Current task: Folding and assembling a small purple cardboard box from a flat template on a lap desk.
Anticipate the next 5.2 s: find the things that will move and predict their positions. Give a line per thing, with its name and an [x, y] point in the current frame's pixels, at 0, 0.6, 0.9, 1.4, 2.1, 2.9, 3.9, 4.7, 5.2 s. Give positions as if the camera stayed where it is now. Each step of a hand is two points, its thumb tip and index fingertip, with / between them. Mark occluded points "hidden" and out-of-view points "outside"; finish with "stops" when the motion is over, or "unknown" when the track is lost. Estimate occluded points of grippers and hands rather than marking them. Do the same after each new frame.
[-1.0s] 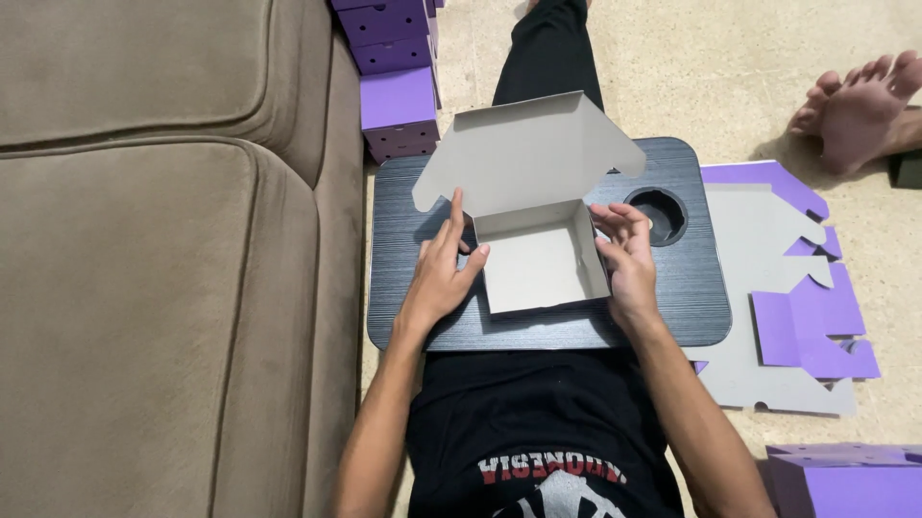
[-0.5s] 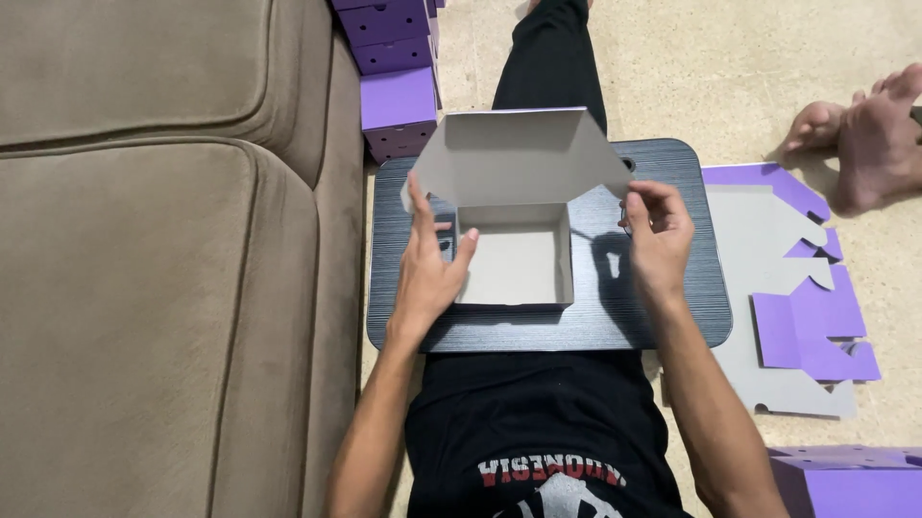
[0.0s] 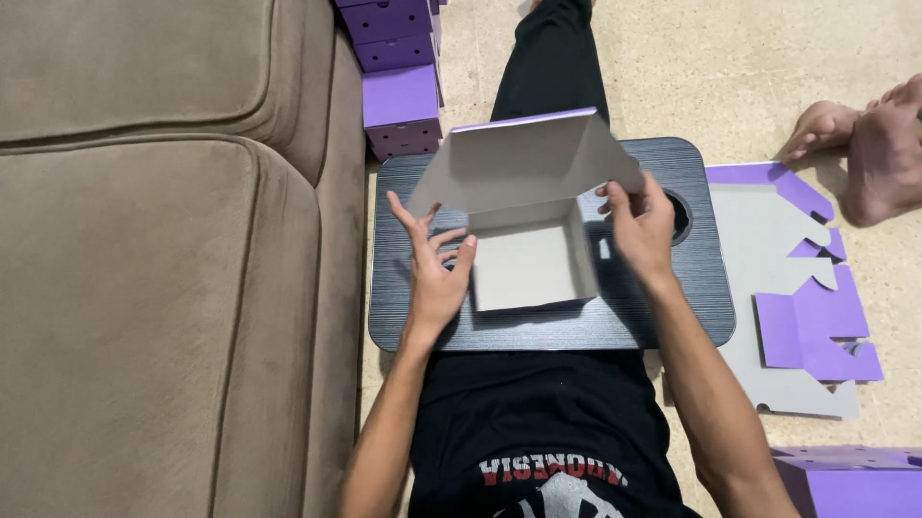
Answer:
small purple cardboard box: [527, 213] [542, 207] [543, 215] [542, 239] [539, 240] [535, 245] [536, 243] [536, 240] [523, 206]
left hand: [472, 241]/[385, 196] [446, 220]/[462, 217] [482, 237]/[470, 216] [494, 256]/[480, 240] [477, 268]/[478, 224] [493, 291]/[480, 233] [507, 307]/[491, 252] [497, 280]/[479, 237] [496, 242]/[462, 208]
right hand: [613, 184]/[610, 180] [639, 191]/[630, 174] [622, 211]/[617, 176] [582, 235]/[602, 176] [592, 254]/[587, 205] [585, 290]/[576, 235] [583, 281]/[577, 246] [594, 263]/[590, 234] [578, 236]/[581, 188]

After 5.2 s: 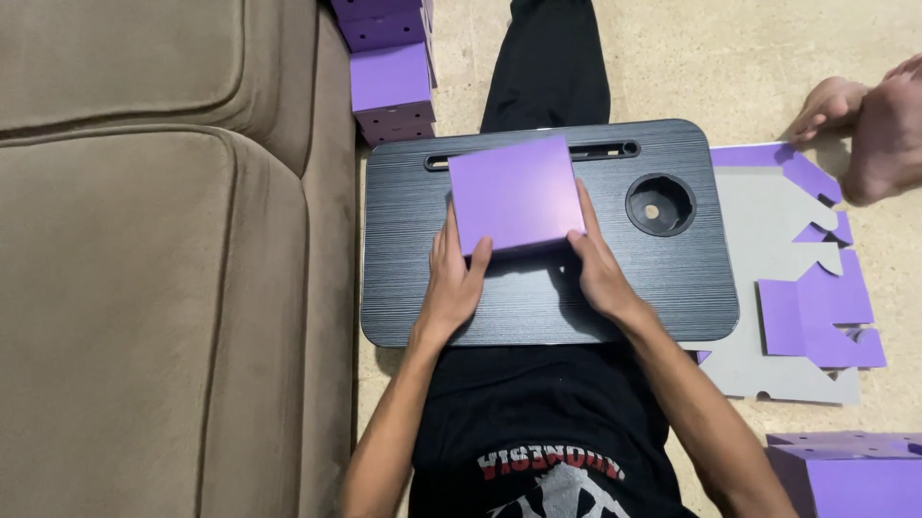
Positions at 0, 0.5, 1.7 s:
small purple cardboard box: [516, 199] [432, 5] [399, 19]
left hand: [488, 237]/[452, 200] [391, 39]/[359, 11] [416, 54]/[390, 18]
right hand: [573, 229]/[577, 179] [497, 41]/outside [427, 81]/[454, 41]

